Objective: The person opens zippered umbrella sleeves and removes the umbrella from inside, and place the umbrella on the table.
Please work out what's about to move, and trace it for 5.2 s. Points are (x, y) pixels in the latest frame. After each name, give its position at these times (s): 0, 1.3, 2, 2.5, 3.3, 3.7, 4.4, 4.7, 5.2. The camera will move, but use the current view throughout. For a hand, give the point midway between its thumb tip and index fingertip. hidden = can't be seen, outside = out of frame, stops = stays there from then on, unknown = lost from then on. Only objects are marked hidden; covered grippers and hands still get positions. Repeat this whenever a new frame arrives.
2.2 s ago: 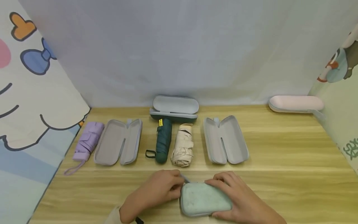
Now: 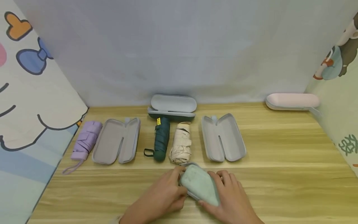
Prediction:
mint green zippered umbrella case: (201, 185) (201, 191) (202, 190) (204, 193) (206, 195) (204, 196) (201, 194) (198, 195) (196, 195)
left hand: (181, 191) (178, 186) (182, 192) (183, 192) (184, 187) (181, 185) (180, 188) (179, 191) (174, 198)
right hand: (200, 182) (193, 189) (193, 187) (194, 189) (198, 209) (194, 209) (192, 207) (189, 206) (184, 203)

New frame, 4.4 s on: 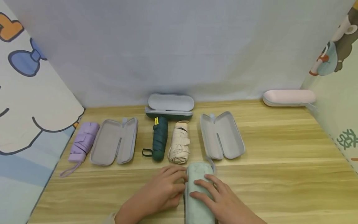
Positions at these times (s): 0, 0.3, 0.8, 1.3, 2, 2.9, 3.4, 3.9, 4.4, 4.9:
mint green zippered umbrella case: (200, 193) (198, 194) (196, 194) (196, 194) (194, 194) (191, 199) (194, 194) (195, 189) (196, 189) (196, 186)
left hand: (180, 188) (179, 191) (174, 198) (171, 204) (166, 208) (161, 196) (163, 191) (165, 192) (168, 200) (171, 196)
right hand: (191, 206) (189, 206) (183, 202) (182, 200) (184, 201) (189, 194) (192, 188) (193, 185) (193, 184) (193, 182)

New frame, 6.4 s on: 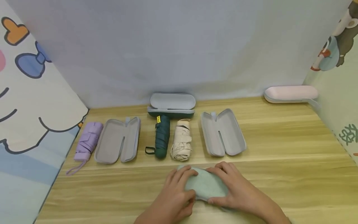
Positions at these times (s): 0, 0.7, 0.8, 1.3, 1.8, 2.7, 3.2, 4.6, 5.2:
left hand: (189, 198) (193, 198) (194, 198) (197, 199) (202, 201) (196, 187) (189, 177) (198, 180) (201, 177)
right hand: (202, 181) (207, 182) (210, 184) (211, 184) (212, 184) (213, 181) (215, 172) (221, 175) (223, 177)

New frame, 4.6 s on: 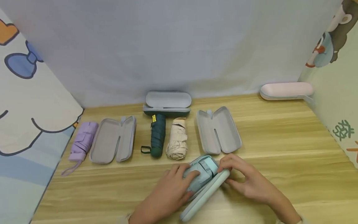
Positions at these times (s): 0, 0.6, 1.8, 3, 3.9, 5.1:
mint green zippered umbrella case: (202, 188) (203, 189) (189, 194) (186, 194) (178, 198) hidden
light teal folded umbrella: (200, 175) (200, 175) (135, 183) (85, 197) (73, 197) (73, 197)
left hand: (194, 178) (197, 175) (137, 175) (103, 179) (158, 189) unknown
right hand: (216, 173) (218, 174) (214, 186) (211, 185) (212, 170) unknown

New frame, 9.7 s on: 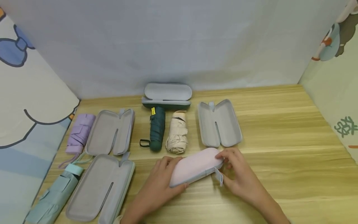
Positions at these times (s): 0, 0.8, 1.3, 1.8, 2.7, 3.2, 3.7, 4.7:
pink zippered umbrella case: (195, 167) (192, 169) (193, 169) (193, 169) (192, 169) (191, 170) (191, 170) (190, 174)
left hand: (184, 166) (181, 172) (180, 173) (180, 173) (180, 173) (181, 173) (181, 173) (179, 176)

